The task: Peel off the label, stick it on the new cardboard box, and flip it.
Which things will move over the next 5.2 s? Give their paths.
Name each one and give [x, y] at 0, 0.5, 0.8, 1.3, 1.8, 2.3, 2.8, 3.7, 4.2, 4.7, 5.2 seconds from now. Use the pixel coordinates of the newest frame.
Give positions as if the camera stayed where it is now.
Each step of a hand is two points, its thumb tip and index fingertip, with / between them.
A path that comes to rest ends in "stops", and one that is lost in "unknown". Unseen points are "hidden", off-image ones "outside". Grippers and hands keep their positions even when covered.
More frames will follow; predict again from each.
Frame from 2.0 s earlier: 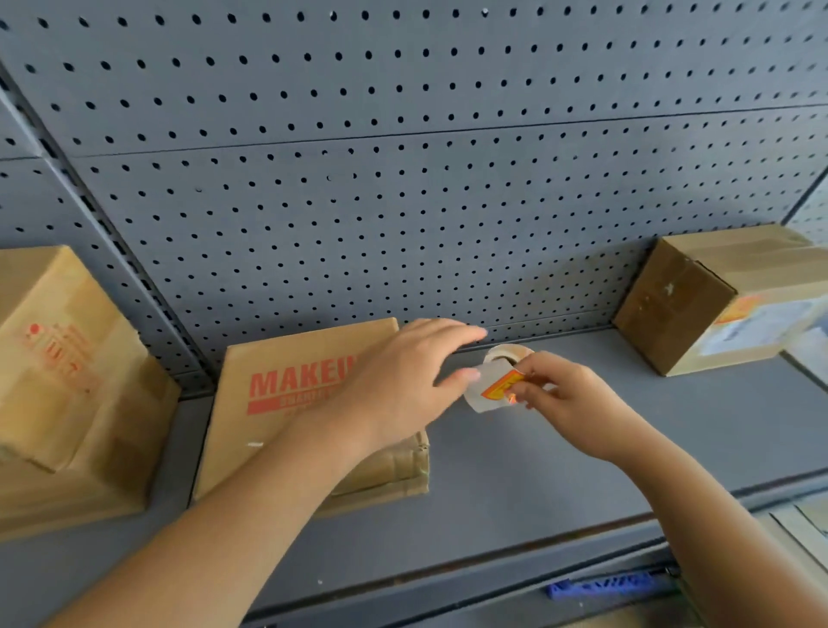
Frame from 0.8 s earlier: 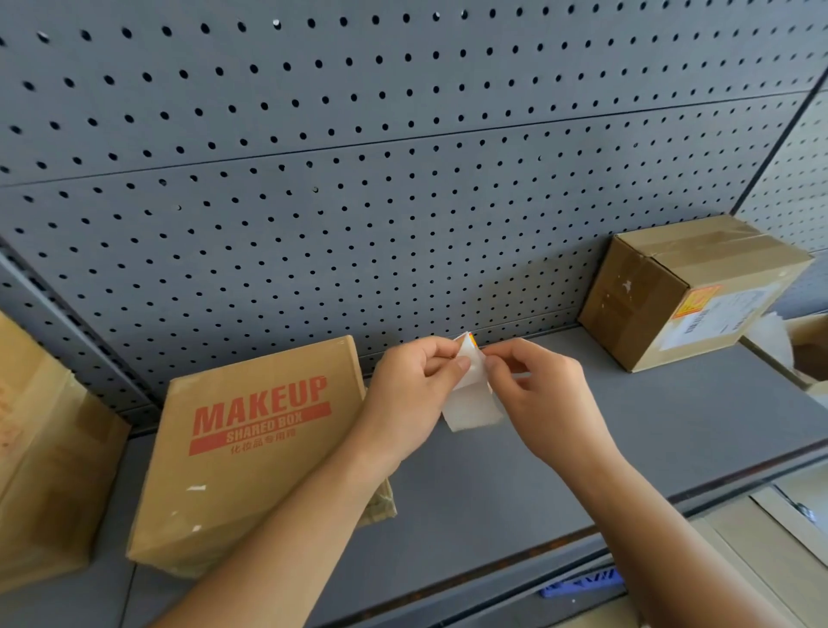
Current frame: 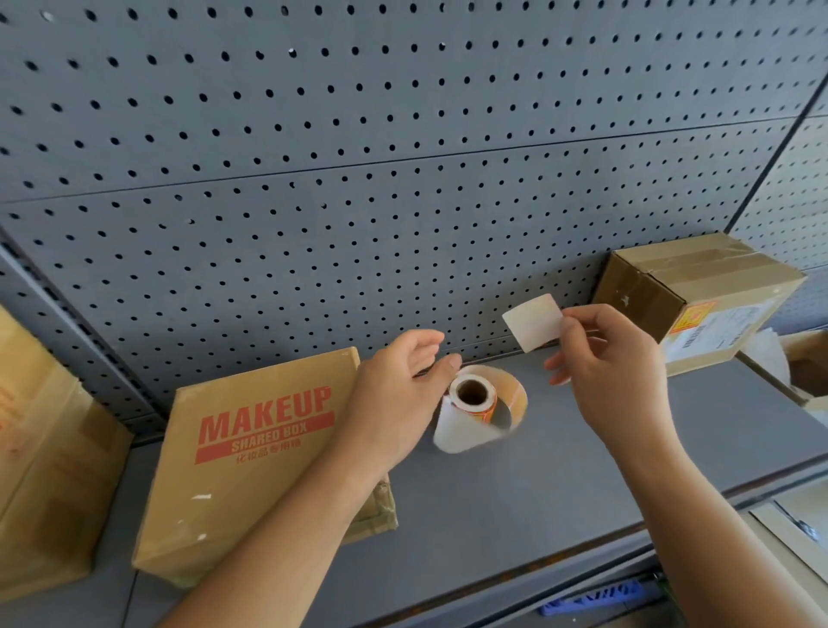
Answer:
MAKEUP cardboard box with white shipping label: [263, 460] [263, 460] [263, 460] [263, 460] [263, 460] [263, 460] [263, 460] [263, 460] [263, 460] [276, 464] [301, 441]
orange and yellow fragile sticker: [533, 322] [386, 369] [313, 406] [224, 414] [191, 393] [195, 401] [198, 402] [204, 402] [205, 401] [190, 407] [212, 458]
left hand: [454, 355]/[448, 340] [358, 342]/[395, 372] [292, 402]/[312, 407] [197, 407]/[213, 421] [180, 385]/[149, 376] [186, 393]/[164, 380] [185, 393]/[171, 379] [170, 376]/[197, 393] [146, 394]/[185, 405] [187, 474]/[202, 453] [235, 541]/[175, 450]
right hand: [574, 320]/[559, 325] [422, 375]/[409, 369] [343, 415]/[333, 396] [246, 397]/[251, 416] [206, 378]/[207, 367] [215, 383]/[202, 384] [210, 385]/[220, 364] [210, 375]/[244, 384] [241, 351]/[247, 343] [333, 434]/[347, 416] [366, 502]/[370, 415]

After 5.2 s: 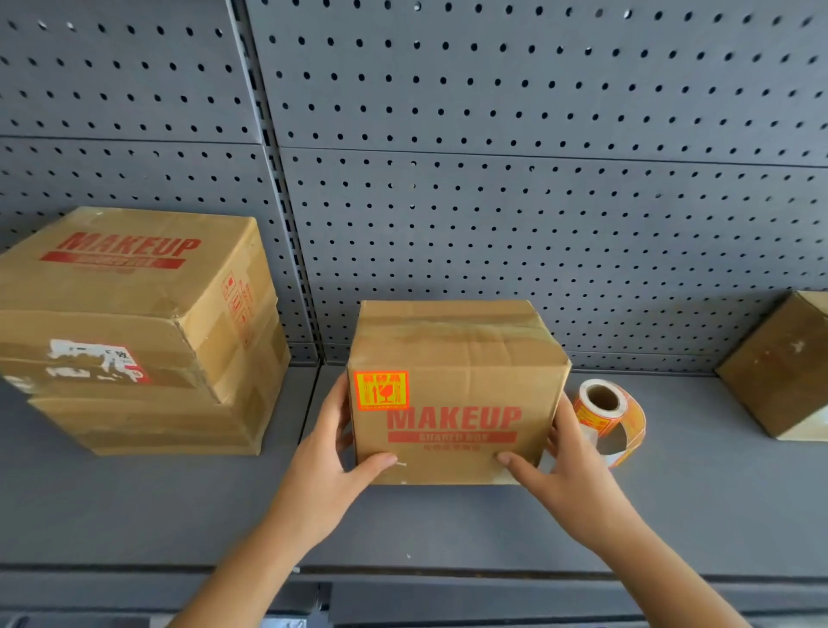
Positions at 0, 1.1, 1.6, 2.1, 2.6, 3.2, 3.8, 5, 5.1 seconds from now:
MAKEUP cardboard box with white shipping label: [455, 395] [453, 403] [456, 401] [463, 401] [459, 399] [462, 400] [456, 417] [450, 412] [450, 412]
orange and yellow fragile sticker: [382, 388] [363, 358] hidden hidden hidden hidden hidden hidden hidden
left hand: [392, 461]/[358, 373] [364, 466]/[381, 403] [363, 411]/[384, 396] [383, 498]/[419, 497] [341, 433]/[368, 415] [399, 436]/[391, 400] [381, 361]/[389, 387] [609, 396]/[604, 367] [639, 407]/[642, 373]
right hand: [506, 464]/[523, 389] [591, 412]/[550, 408] [570, 455]/[526, 455] [536, 301]/[499, 312] [596, 421]/[559, 416] [510, 461]/[540, 382] [524, 367]/[513, 387] [640, 431]/[635, 427] [647, 420]/[646, 419]

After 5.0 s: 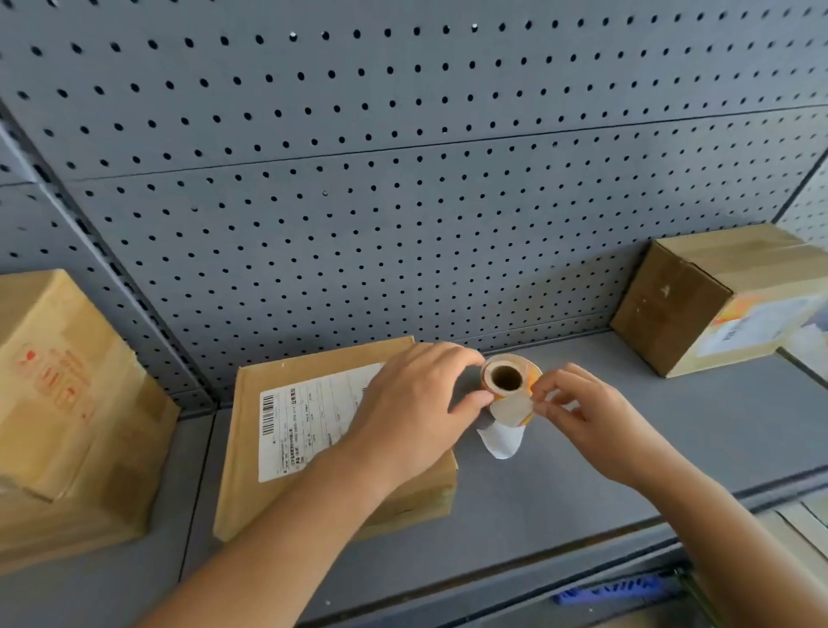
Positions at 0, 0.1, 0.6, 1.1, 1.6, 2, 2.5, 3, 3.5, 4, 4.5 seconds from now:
roll of orange fragile labels: [506, 385] [509, 385] [519, 390] [513, 401] [512, 396] [510, 397] [515, 393] [508, 389] stops
orange and yellow fragile sticker: hidden hidden [531, 352] [515, 352] [515, 353] [522, 356] [593, 325] [492, 328] [309, 374] [262, 372] [263, 376]
left hand: [488, 385]/[483, 355] [520, 388]/[521, 353] [527, 344]/[522, 353] [511, 338]/[518, 345] [507, 345]/[517, 338] [506, 348]/[521, 342] [502, 345]/[519, 332] [477, 325]/[489, 347] [296, 372]/[315, 370] [253, 368]/[245, 356] [267, 367]/[239, 353]
right hand: [537, 406]/[531, 404] [539, 395]/[536, 395] [541, 352]/[546, 344] [525, 349]/[523, 352] [520, 354]/[523, 359] [533, 351]/[528, 362] [618, 320]/[610, 326] [524, 326]/[523, 331] [341, 365]/[338, 337] [292, 355]/[276, 352] [286, 357]/[270, 361]

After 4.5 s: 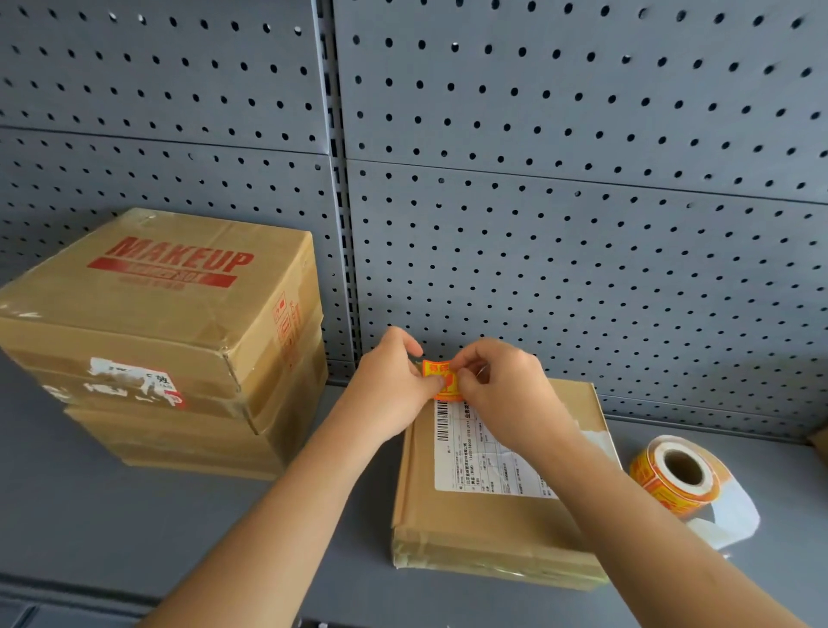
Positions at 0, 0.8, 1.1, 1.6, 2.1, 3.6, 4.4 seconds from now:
MAKEUP cardboard box with white shipping label: [502, 482] [502, 482] [502, 482] [502, 482] [502, 482] [506, 470] outside
orange and yellow fragile sticker: [441, 379] [438, 382] [435, 382] [445, 384] [444, 385] [440, 383] [818, 442]
left hand: [447, 372]/[422, 349] [448, 380]/[424, 358] [447, 380]/[412, 352] [431, 358]/[437, 374] [439, 371]/[446, 375] [403, 423]/[411, 410] outside/[743, 451]
right hand: [468, 368]/[452, 368] [464, 374]/[447, 375] [457, 375]/[451, 376] [446, 371]/[465, 377] [452, 367]/[470, 391] [587, 456]/[585, 435] outside

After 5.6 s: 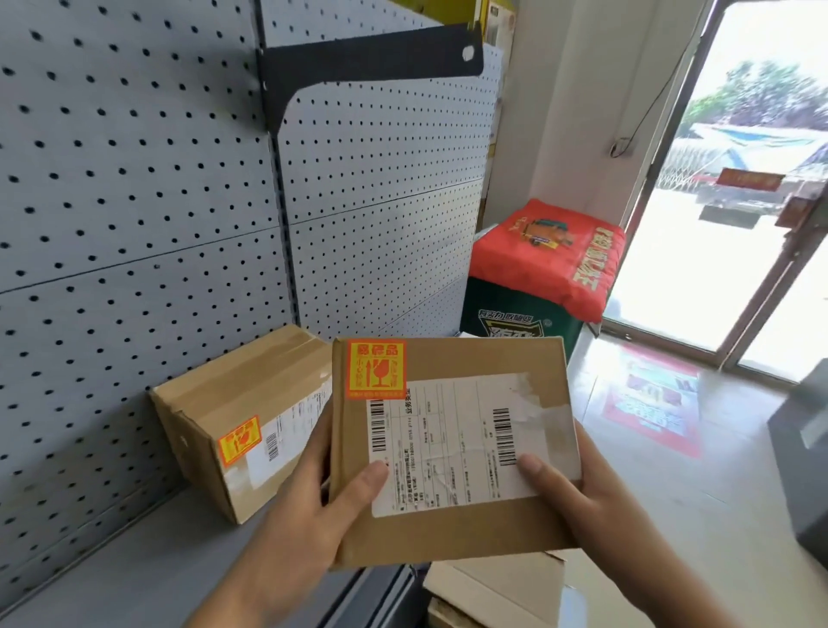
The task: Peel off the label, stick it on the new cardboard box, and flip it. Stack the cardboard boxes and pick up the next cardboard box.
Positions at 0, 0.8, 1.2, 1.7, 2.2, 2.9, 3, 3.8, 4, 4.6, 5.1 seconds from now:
MAKEUP cardboard box with white shipping label: [453, 447] [363, 313] [249, 304] [250, 322] [221, 335] stops
orange and yellow fragile sticker: [375, 368] [327, 233] [206, 270] [215, 312] [216, 311] [216, 311] hidden hidden hidden hidden hidden
left hand: [383, 468]/[369, 395] [341, 323]/[306, 279] [241, 343]/[189, 297] [244, 372]/[191, 335] [223, 449]/[141, 431] outside unknown
right hand: [525, 462]/[519, 412] [429, 286]/[412, 265] [325, 297]/[313, 261] [321, 325]/[314, 293] [358, 371]/[349, 345] [132, 582]/[83, 547] outside unknown

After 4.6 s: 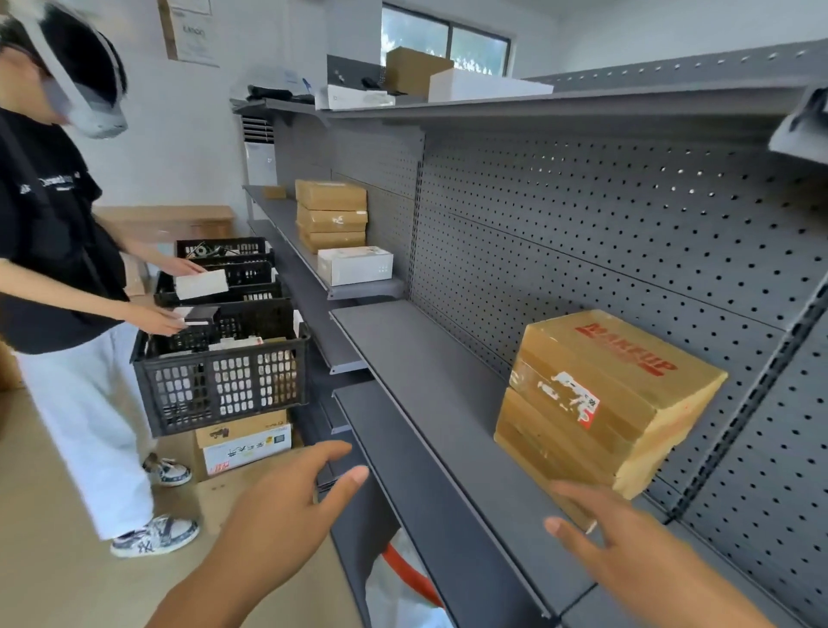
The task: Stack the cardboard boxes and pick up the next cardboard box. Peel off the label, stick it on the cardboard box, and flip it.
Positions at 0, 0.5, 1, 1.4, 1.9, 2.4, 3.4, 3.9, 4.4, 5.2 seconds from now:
MAKEUP cardboard box with torn sticker: [611, 385] [611, 385] [611, 385] [603, 374] [614, 382] [706, 467] outside outside stops
left hand: [362, 463]/[354, 438] [431, 362]/[432, 355] [502, 316]/[509, 337] [555, 292]/[569, 331] [573, 316]/[585, 336] [637, 375]/[647, 384] [778, 593]/[800, 603] [797, 587]/[768, 536] outside outside
right hand: [548, 501]/[548, 466] [536, 433]/[550, 424] [677, 401]/[683, 421] [672, 369]/[657, 389] [690, 379]/[675, 390] [824, 497]/[788, 500] outside outside outside outside

